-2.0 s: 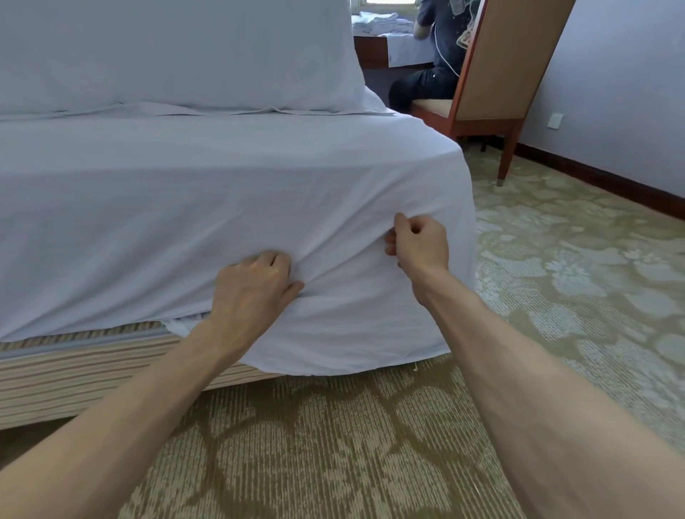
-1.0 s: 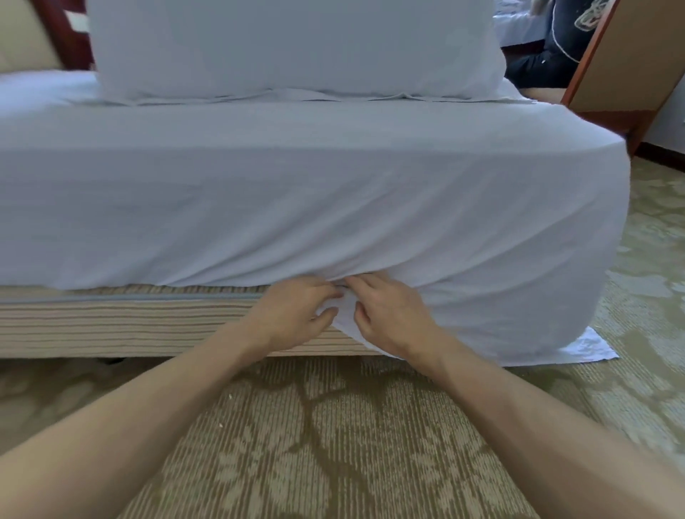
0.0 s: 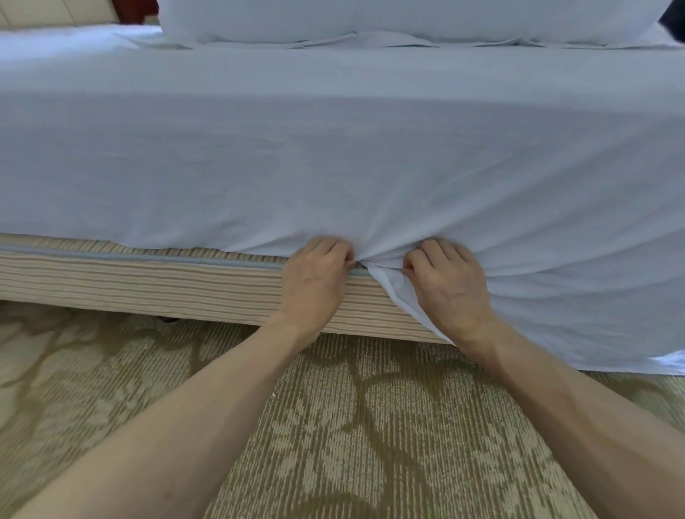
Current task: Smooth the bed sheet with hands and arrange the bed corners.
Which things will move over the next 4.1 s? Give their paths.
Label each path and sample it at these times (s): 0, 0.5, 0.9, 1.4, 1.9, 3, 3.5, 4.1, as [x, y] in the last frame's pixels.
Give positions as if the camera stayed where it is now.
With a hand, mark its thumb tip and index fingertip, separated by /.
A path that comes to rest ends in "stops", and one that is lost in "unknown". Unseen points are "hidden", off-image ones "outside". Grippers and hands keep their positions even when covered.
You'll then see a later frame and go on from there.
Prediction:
white bed sheet: [364, 171] [369, 168] [370, 167] [370, 167] [391, 168] [425, 170] [430, 163] [454, 167]
left hand: [345, 263]/[342, 264] [360, 285]/[351, 254] [357, 281]/[356, 261] [380, 308]/[383, 277] [418, 287]/[409, 251] [463, 294]/[448, 251] [451, 303]/[445, 262] [498, 301]/[474, 271]
right hand: [416, 260]/[420, 265] [399, 294]/[397, 261] [372, 286]/[390, 260] [382, 295]/[384, 260] [435, 313]/[440, 272] [479, 318]/[481, 265] [483, 298]/[476, 262] [530, 313]/[524, 263]

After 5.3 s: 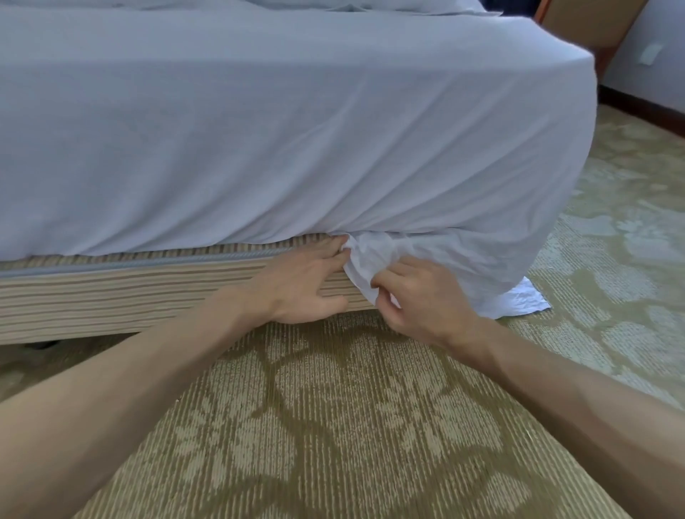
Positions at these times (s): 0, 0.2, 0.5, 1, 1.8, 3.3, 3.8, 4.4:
white bed sheet: [305, 139] [304, 141] [305, 137] [313, 136] [321, 132] [391, 122] [414, 118] [385, 124]
left hand: [348, 298]/[353, 243] [362, 293]/[359, 241] [369, 283]/[366, 229] [400, 278]/[391, 226] [380, 265]/[384, 229] [438, 272]/[407, 233] [477, 269]/[445, 237] [465, 253]/[455, 244]
right hand: [381, 286]/[384, 287] [351, 275]/[376, 302] [398, 248]/[407, 262] [440, 233]/[445, 236] [413, 254]/[413, 240] [437, 255]/[427, 243] [459, 260]/[437, 228] [469, 263]/[482, 286]

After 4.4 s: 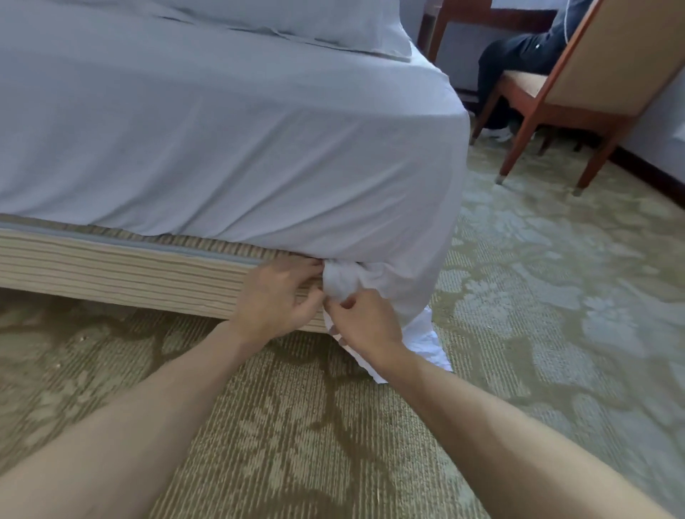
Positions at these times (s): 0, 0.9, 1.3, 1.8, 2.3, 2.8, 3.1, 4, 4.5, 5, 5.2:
white bed sheet: [252, 144] [271, 143] [276, 148] [278, 147] [279, 149] [296, 150] [293, 150] [271, 143] [245, 140] [283, 140] [305, 139]
left hand: [316, 288]/[322, 277] [346, 304]/[349, 284] [360, 307]/[359, 275] [374, 300]/[371, 278] [364, 305]/[366, 272] [378, 311]/[375, 272] [384, 289]/[376, 281] [361, 286]/[341, 259] [350, 245]/[326, 257] [408, 233]/[376, 245] [414, 235]/[375, 243]
right hand: [327, 298]/[335, 325] [395, 265]/[387, 269] [371, 294]/[378, 292] [367, 297]/[388, 320] [416, 267]/[428, 272] [406, 294]/[400, 275] [398, 304]/[394, 272] [381, 303]/[390, 255] [376, 303]/[385, 261] [436, 210]/[472, 210] [435, 216]/[454, 223]

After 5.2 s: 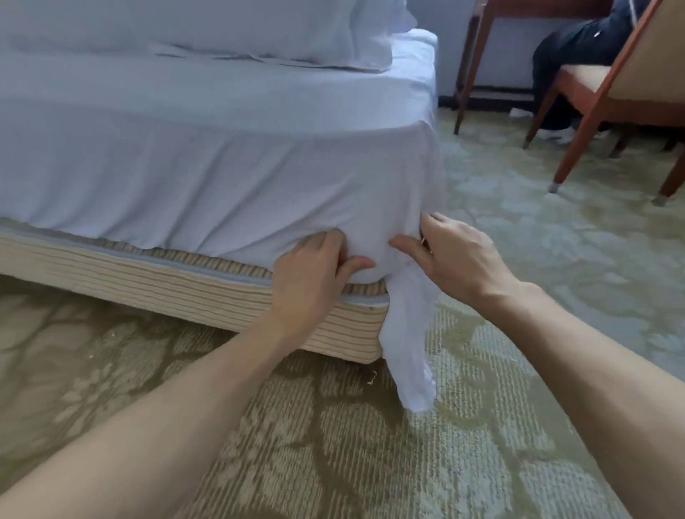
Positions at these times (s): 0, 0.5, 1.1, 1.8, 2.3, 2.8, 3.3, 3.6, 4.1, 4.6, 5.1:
white bed sheet: [252, 161] [391, 158] [398, 150] [366, 148] [352, 145] [351, 149] [353, 151] [347, 153] [353, 152] [341, 155] [288, 161]
left hand: [372, 257]/[334, 264] [371, 251]/[352, 251] [384, 268]/[381, 280] [366, 277]/[336, 284] [338, 277]/[334, 291] [351, 292]/[355, 302] [362, 272]/[348, 281] [363, 285]/[339, 302] [355, 281]/[338, 297] [432, 323]/[402, 270] [432, 271]/[400, 252]
right hand: [396, 236]/[424, 243] [399, 240]/[423, 262] [428, 242]/[467, 257] [428, 237]/[455, 249] [359, 279]/[379, 306] [362, 277]/[381, 301] [385, 271]/[406, 287] [384, 272]/[397, 288] [383, 268]/[400, 292] [438, 308]/[427, 301] [469, 290]/[463, 289]

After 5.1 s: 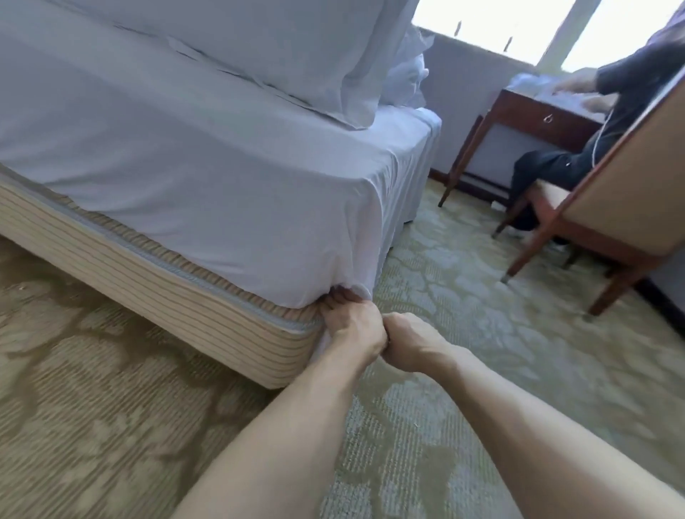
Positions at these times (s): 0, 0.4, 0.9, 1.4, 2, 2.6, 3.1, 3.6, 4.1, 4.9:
white bed sheet: [257, 177] [280, 180] [371, 185] [388, 191] [341, 194] [377, 186] [377, 192] [373, 187] stops
left hand: [361, 316]/[339, 290] [357, 318]/[342, 288] [386, 300]/[349, 295] [377, 325]/[350, 293] [369, 306]/[351, 275] [374, 298]/[357, 284] [378, 308]/[355, 274] [370, 309]/[354, 269] [367, 281]/[352, 263] [358, 282]/[340, 267]
right hand: [385, 343]/[381, 341] [356, 328]/[354, 277] [379, 307]/[354, 280] [373, 306]/[359, 281] [368, 316]/[361, 289] [365, 251]/[365, 255] [386, 261]/[372, 252] [377, 296]/[362, 261] [368, 279]/[353, 266] [366, 270]/[355, 267]

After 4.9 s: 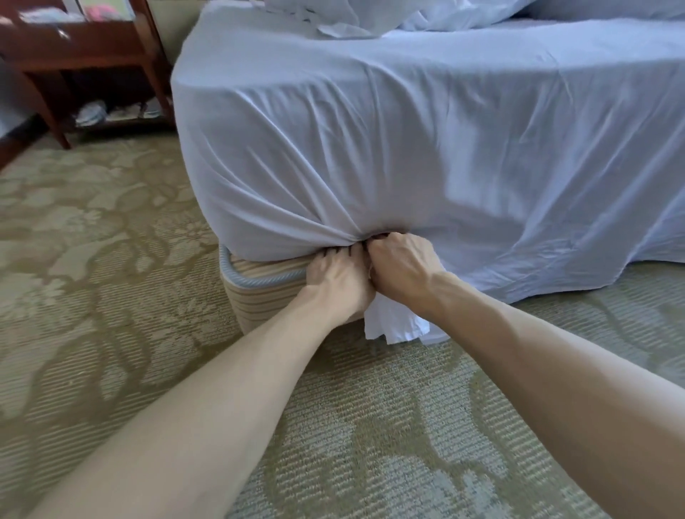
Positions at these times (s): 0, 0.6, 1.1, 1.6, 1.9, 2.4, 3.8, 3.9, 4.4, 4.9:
white bed sheet: [423, 144] [427, 146] [421, 140] [418, 139] [412, 140] [432, 137] [415, 137] [415, 139] [435, 139] [408, 137]
left hand: [365, 273]/[359, 249] [371, 291]/[360, 254] [368, 285]/[365, 259] [398, 288]/[387, 234] [398, 278]/[385, 233] [359, 280]/[367, 260] [402, 263]/[398, 251] [400, 261]/[398, 252] [416, 280]/[412, 227] [412, 254]/[405, 238]
right hand: [381, 263]/[376, 255] [391, 279]/[391, 257] [383, 266]/[382, 257] [397, 263]/[394, 254] [399, 254]/[391, 243] [398, 274]/[409, 261] [419, 252]/[413, 252] [418, 249]/[413, 247] [429, 280]/[426, 241] [425, 253]/[420, 246]

